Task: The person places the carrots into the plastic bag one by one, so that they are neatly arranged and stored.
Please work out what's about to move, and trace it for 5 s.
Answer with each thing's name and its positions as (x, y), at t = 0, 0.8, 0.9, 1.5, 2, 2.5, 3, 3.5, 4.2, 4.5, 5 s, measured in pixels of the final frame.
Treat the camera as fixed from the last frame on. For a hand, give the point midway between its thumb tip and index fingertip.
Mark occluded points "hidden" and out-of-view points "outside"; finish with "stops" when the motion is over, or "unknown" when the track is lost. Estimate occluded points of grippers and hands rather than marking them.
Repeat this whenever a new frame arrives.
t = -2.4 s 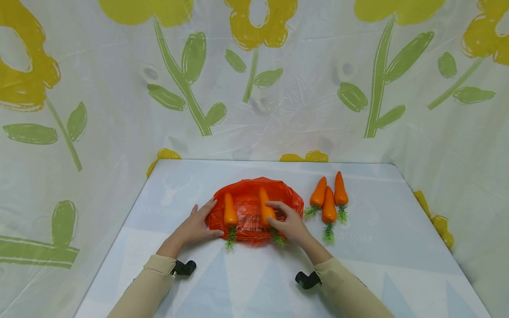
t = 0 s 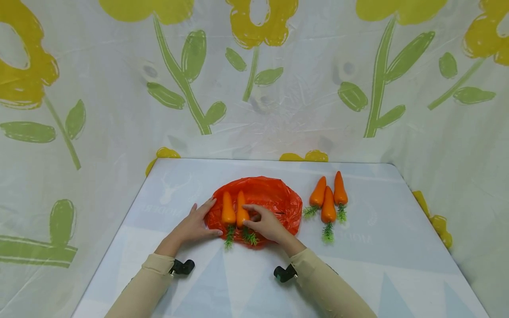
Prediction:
right hand: (240, 216) (243, 215) (243, 215) (250, 213) (257, 212) (264, 209) (269, 209) (276, 207) (286, 204) (291, 203) (297, 202)

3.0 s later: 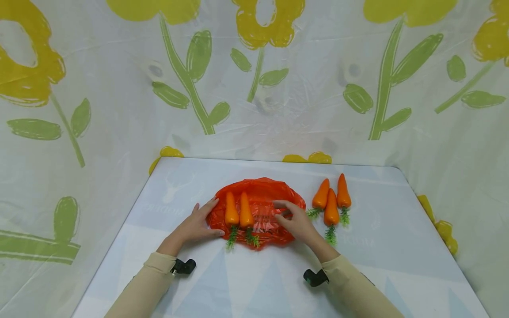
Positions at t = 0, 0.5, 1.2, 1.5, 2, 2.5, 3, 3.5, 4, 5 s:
right hand: (272, 210) (279, 208) (289, 206) (294, 205) (300, 203) (307, 201) (319, 199) (325, 196) (336, 192) (342, 192)

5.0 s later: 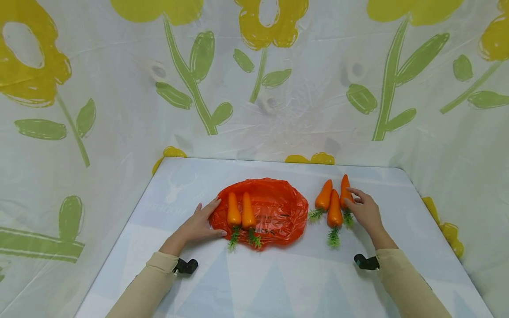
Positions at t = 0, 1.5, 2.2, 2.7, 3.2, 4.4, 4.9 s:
orange toy carrot: (346, 193) (351, 200) (353, 199) (350, 198) (347, 198) (333, 199) (325, 201)
right hand: (345, 193) (348, 203) (352, 201) (351, 201) (347, 200) (334, 203) (328, 206)

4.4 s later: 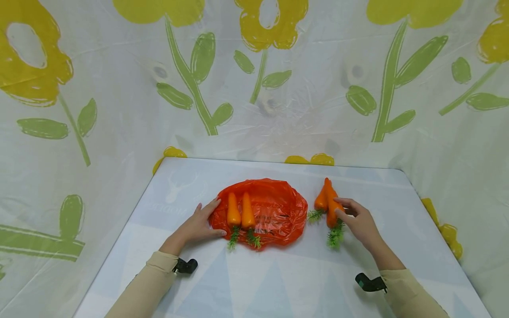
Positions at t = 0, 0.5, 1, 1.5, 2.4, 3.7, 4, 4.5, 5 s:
orange toy carrot: (332, 200) (324, 202) (317, 203) (306, 204) (285, 209) (264, 213) (260, 213) stops
right hand: (334, 204) (327, 206) (320, 210) (309, 212) (285, 216) (261, 216) stops

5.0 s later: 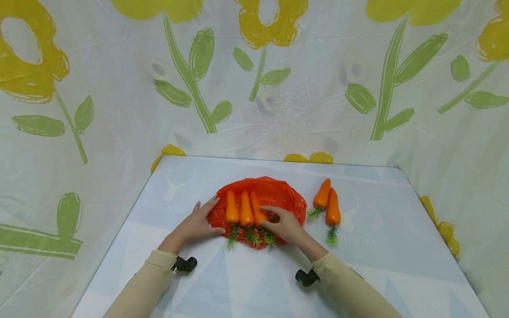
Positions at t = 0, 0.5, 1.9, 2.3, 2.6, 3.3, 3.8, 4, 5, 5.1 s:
right hand: (257, 216) (264, 216) (292, 211) (300, 208) (305, 208) (323, 207) (331, 208) (330, 210) (338, 214) (338, 214)

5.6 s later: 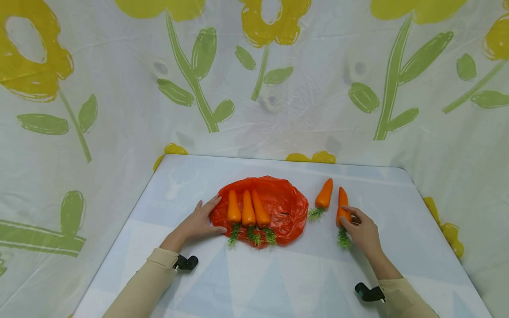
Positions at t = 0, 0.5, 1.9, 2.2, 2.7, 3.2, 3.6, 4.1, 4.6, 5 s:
orange toy carrot: (343, 207) (338, 206) (320, 203) (312, 203) (302, 203) (289, 207) (283, 207) (276, 209) (272, 209) (272, 209)
right hand: (341, 213) (338, 210) (319, 211) (313, 211) (303, 213) (290, 217) (282, 214) (274, 213) (270, 216) (270, 216)

